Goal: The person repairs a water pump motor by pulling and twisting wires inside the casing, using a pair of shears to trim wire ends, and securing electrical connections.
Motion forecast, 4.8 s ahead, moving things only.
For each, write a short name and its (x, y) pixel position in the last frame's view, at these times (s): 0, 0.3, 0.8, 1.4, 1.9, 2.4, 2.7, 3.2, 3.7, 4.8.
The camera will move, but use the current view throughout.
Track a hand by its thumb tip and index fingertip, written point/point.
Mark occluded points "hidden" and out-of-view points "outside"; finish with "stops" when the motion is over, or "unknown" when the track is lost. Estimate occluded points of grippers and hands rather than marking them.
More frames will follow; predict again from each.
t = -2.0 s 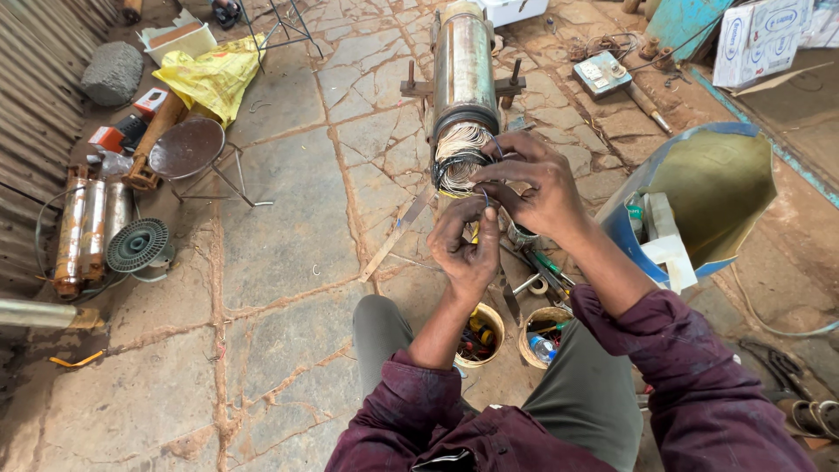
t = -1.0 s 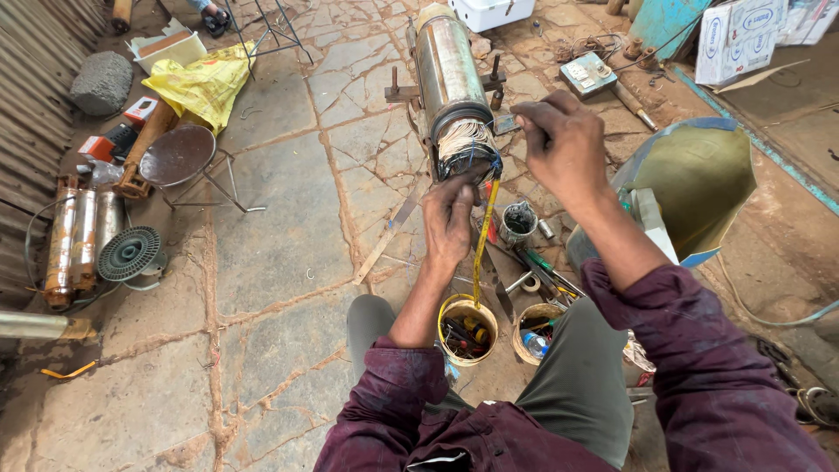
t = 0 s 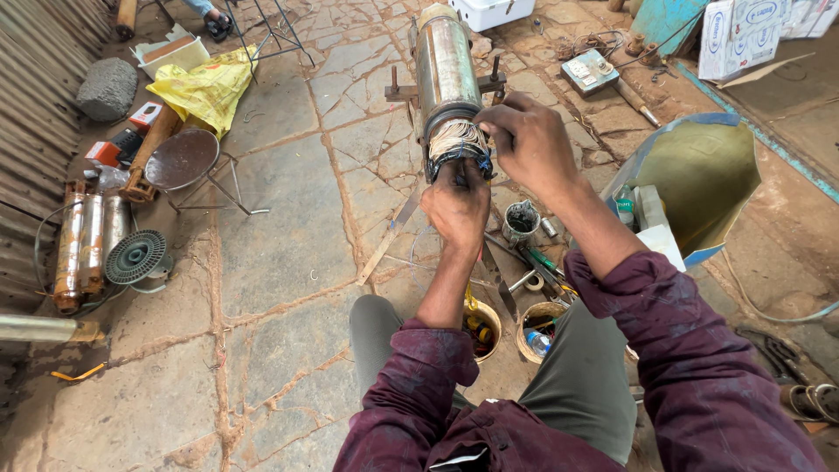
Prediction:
cylindrical steel pump motor: (448, 89) (453, 87) (456, 95) (455, 91) (457, 100) (442, 92) (445, 85) (452, 113) (454, 81) (427, 99)
thin blue binding thread: (477, 134) (472, 177) (469, 233) (477, 278) (479, 203) (482, 136) (468, 154) (453, 260) (463, 243) hidden
left hand: (467, 159)/(467, 166) (477, 186)/(470, 185) (471, 262)/(475, 263) (520, 366)/(507, 361) (452, 229)/(455, 239) (460, 178)/(470, 197) (464, 177)/(473, 194) (458, 317)/(462, 324) (488, 363)/(481, 365) (465, 194)/(432, 179)
right hand: (493, 124)/(480, 119) (480, 170)/(475, 161) (477, 153)/(478, 147) (483, 129)/(482, 128) (519, 214)/(512, 214) (493, 137)/(471, 118) (474, 145)/(481, 135) (491, 156)/(499, 156) (473, 134)/(478, 137) (507, 195)/(502, 205)

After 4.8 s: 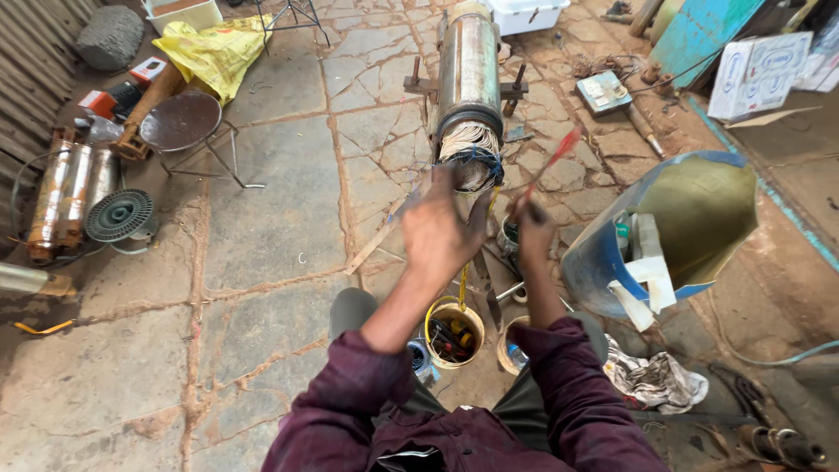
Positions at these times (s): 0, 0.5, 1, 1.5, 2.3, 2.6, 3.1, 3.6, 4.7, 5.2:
cylindrical steel pump motor: (468, 89) (472, 87) (479, 93) (485, 102) (464, 81) (464, 80) (467, 80) (467, 80) (460, 79) (465, 91)
red-handled shears: (547, 167) (606, 188) (568, 177) (555, 180) (490, 247) (463, 209) (457, 192) (459, 202) (481, 228) (483, 251)
left hand: (490, 192)/(459, 171) (462, 173)/(457, 151) (452, 167)/(444, 160) (471, 193)/(481, 164) (455, 165)/(454, 168) (429, 153)/(422, 152) (423, 158)/(421, 157) (422, 163)/(420, 164) (449, 156)/(426, 127) (455, 170)/(427, 133)
right hand: (521, 199)/(514, 208) (600, 214)/(584, 206) (589, 210)/(564, 188) (583, 202)/(549, 199) (529, 276)/(500, 278) (510, 235)/(466, 238) (506, 216)/(458, 223) (491, 227)/(452, 218) (480, 210)/(483, 213) (481, 240)/(485, 236)

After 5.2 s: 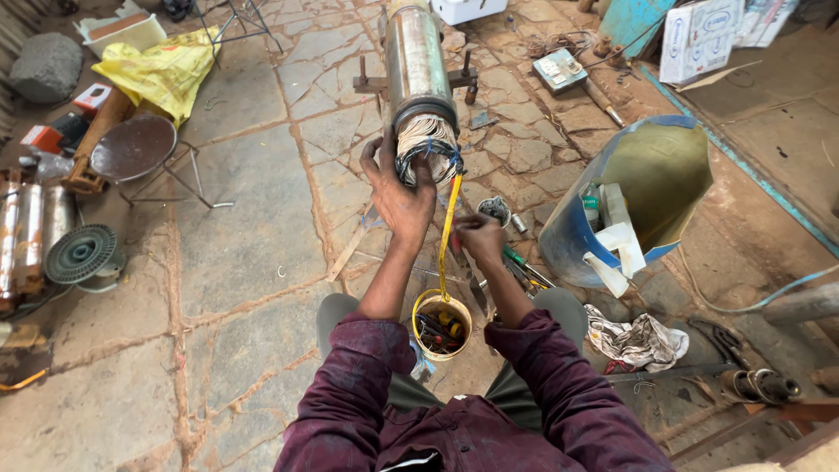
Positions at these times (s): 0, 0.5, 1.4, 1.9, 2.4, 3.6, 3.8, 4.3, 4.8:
cylindrical steel pump motor: (418, 81) (420, 91) (422, 97) (430, 71) (449, 71) (439, 74) (440, 71) stops
red-handled shears: (456, 236) (456, 233) (453, 217) stops
left hand: (419, 161)/(386, 127) (417, 162)/(383, 120) (430, 192)/(413, 155) (433, 177)/(420, 153) (454, 174)/(444, 155) (448, 178)/(422, 159) (439, 177)/(418, 157) (434, 179)/(420, 155) (445, 175)/(440, 173)
right hand: (453, 226)/(457, 221) (514, 60)/(529, 49) (437, 175)/(431, 147) (438, 162)/(448, 143) (454, 160)/(469, 139) (442, 164)/(456, 148) (439, 161)/(452, 145) (436, 157)/(435, 148) (440, 149)/(433, 142)

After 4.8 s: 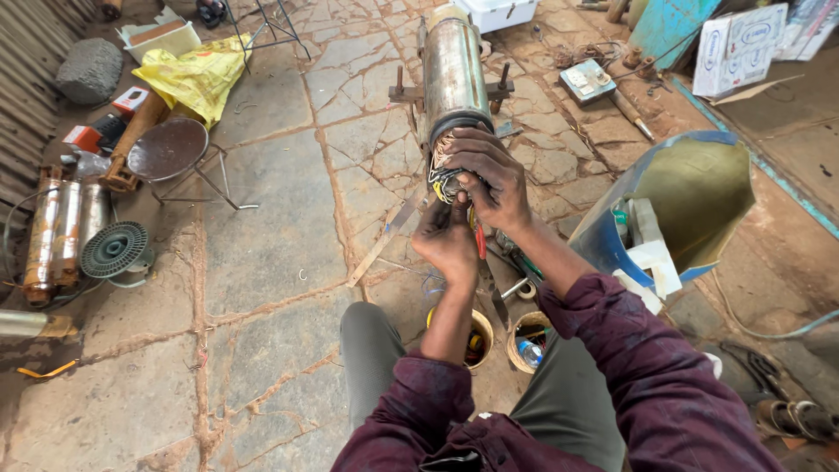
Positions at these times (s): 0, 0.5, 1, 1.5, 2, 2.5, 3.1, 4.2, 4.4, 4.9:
cylindrical steel pump motor: (455, 92) (465, 95) (456, 94) (457, 92) (472, 85) (466, 105) (468, 89) stops
left hand: (464, 195)/(458, 193) (458, 199)/(459, 195) (451, 201)/(450, 191) (443, 200)/(437, 186) (423, 239)/(439, 234) (502, 210)/(497, 188) (524, 179)/(509, 157) (465, 172)/(477, 131) (476, 167)/(445, 127) (476, 159)/(458, 108)
right hand: (459, 171)/(452, 163) (467, 170)/(460, 161) (451, 187)/(444, 171) (442, 183)/(440, 173) (516, 195)/(521, 181) (619, 239)/(614, 240) (536, 116)/(541, 112) (528, 134)/(524, 132) (554, 166)/(548, 162) (501, 389)/(497, 392)

